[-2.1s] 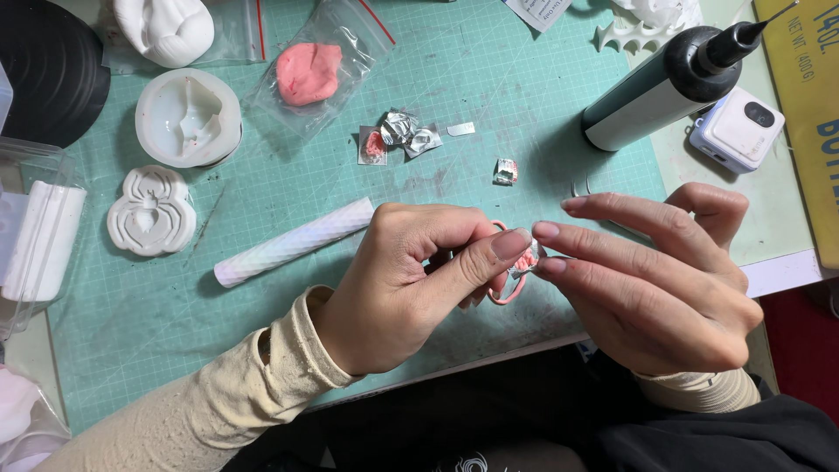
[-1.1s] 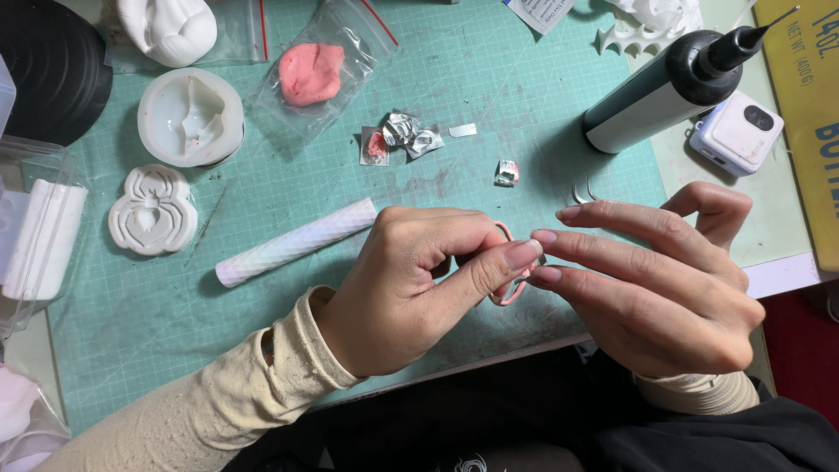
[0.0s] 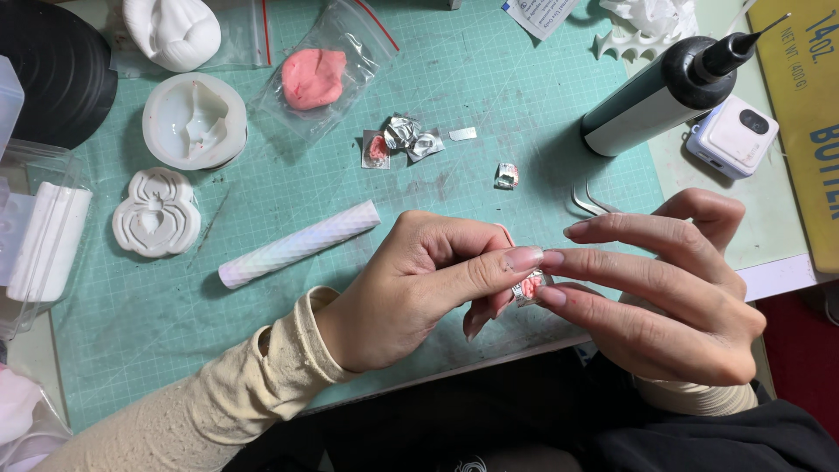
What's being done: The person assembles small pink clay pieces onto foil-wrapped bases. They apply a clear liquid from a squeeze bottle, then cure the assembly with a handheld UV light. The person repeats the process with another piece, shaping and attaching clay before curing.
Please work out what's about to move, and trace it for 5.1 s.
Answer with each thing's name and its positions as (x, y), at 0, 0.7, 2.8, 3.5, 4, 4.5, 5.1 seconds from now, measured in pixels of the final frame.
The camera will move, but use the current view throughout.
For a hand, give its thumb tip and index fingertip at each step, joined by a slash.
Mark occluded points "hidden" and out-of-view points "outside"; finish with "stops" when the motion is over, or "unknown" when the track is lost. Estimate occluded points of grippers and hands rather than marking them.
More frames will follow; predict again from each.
small foil piece with pink clay: (530, 286) (433, 144) outside outside outside stops
black squeeze bottle with white label: (658, 96) (658, 96) outside outside stops
left hand: (547, 263)/(540, 316) (435, 115)/(414, 181) outside outside outside stops
right hand: (548, 300)/(550, 292) (469, 157)/(477, 122) outside outside outside stops

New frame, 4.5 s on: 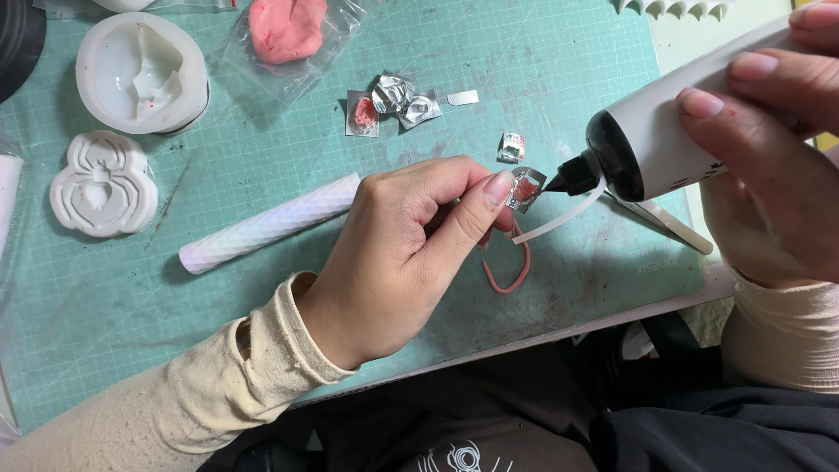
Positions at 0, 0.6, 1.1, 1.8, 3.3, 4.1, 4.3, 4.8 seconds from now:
small foil piece with pink clay: (524, 189) (521, 193) (520, 189) (529, 185) (556, 168) (550, 174) (548, 167) (542, 173)
black squeeze bottle with white label: (682, 125) (681, 118) (685, 113) (709, 101) (755, 94) (756, 86) stops
left hand: (503, 191)/(509, 223) (500, 191)/(507, 222) (500, 188)/(505, 220) (509, 183)/(512, 217) (529, 169)/(534, 204) (524, 175)/(528, 214) (523, 168)/(529, 209) (516, 174)/(522, 216)
right hand: (694, 124)/(688, 110) (694, 118)/(687, 105) (697, 115)/(695, 97) (729, 117)/(725, 88) (763, 98)/(760, 89) (773, 92)/(768, 75) (775, 91)/(765, 75) (769, 93)/(765, 78)

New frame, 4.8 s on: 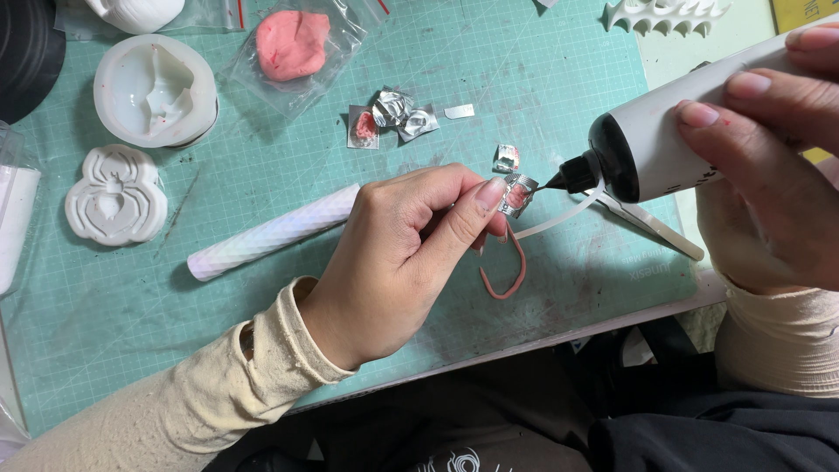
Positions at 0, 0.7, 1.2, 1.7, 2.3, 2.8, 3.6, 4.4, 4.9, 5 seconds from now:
small foil piece with pink clay: (516, 195) (521, 202) (531, 197) (517, 188) (559, 183) hidden hidden hidden hidden hidden
black squeeze bottle with white label: (684, 128) (686, 130) (700, 127) (699, 114) (765, 60) outside outside outside stops
white UV pen light: (274, 232) (274, 232) (274, 232) (274, 232) (274, 232) (274, 232) (274, 232) (274, 232) (303, 254) (348, 257)
left hand: (496, 197)/(503, 227) (498, 203)/(506, 229) (509, 197)/(519, 226) (494, 188)/(503, 224) (517, 183)/(515, 239) unknown
right hand: (696, 133)/(686, 124) (712, 127)/(688, 123) (732, 131)/(706, 121) (715, 126)/(718, 97) (704, 143)/(776, 33) unknown

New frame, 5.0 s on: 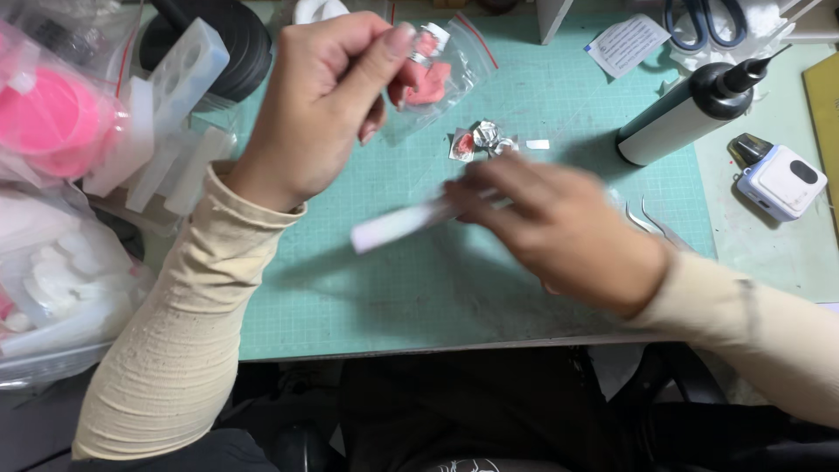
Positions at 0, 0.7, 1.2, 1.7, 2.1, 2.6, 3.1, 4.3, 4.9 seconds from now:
small foil piece with pink clay: (427, 45) (488, 187) (480, 191) stops
white UV pen light: (426, 214) (551, 123) (542, 133) (539, 152) (555, 146) (565, 140) (559, 146) (556, 153) (551, 159)
flat foil square with pink clay: (463, 144) (463, 144) (463, 144) (444, 163) (460, 185) (448, 175) (441, 172) (422, 144) (438, 167)
left hand: (406, 40)/(415, 82) (474, 194)/(460, 193) (450, 152)/(450, 123) (457, 155)/(450, 134) (460, 156)/(465, 152) (448, 143)/(449, 140) (443, 141)/(443, 141) (435, 124)/(420, 123) (445, 149)/(442, 137)
right hand: (478, 211)/(460, 181) (522, 170)/(513, 138) (522, 175)/(518, 145) (510, 188)/(509, 152) (516, 185)/(518, 151) (517, 178)/(521, 147) (514, 180)/(519, 151) (511, 186)/(516, 154) (508, 192)/(511, 159)

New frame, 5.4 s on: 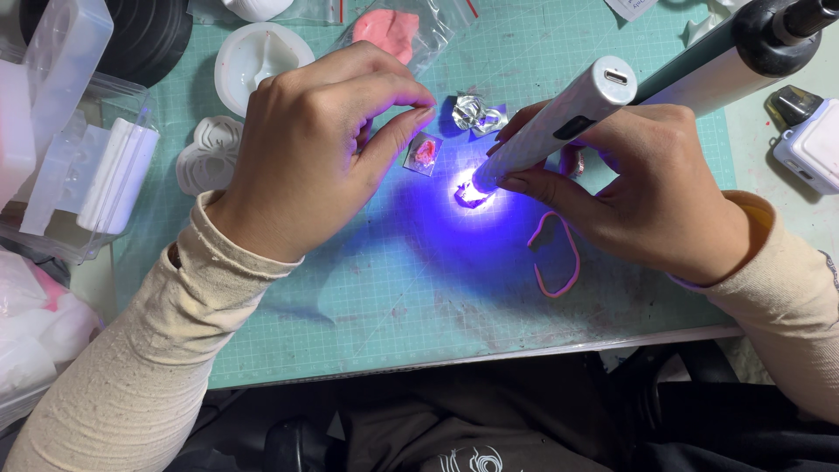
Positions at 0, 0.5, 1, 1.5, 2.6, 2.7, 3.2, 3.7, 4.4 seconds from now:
left hand: (429, 116)/(420, 109) (445, 196)/(462, 157) (451, 213)/(476, 171) (461, 212)/(468, 171) (464, 208)/(470, 167) (462, 209)/(467, 167) (471, 210)/(467, 167) stops

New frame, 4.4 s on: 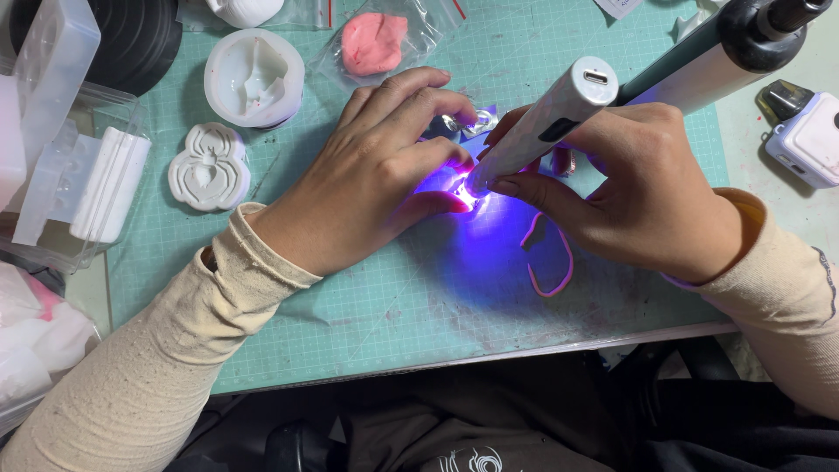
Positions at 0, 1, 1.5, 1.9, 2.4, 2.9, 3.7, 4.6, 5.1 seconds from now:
left hand: (463, 216)/(455, 169) (461, 214)/(457, 167) (454, 206)/(457, 164) (453, 205)/(459, 162) (450, 205)/(456, 166) (452, 205)/(461, 164) (454, 205)/(463, 163) (452, 205)/(462, 163) (456, 213)/(464, 162)

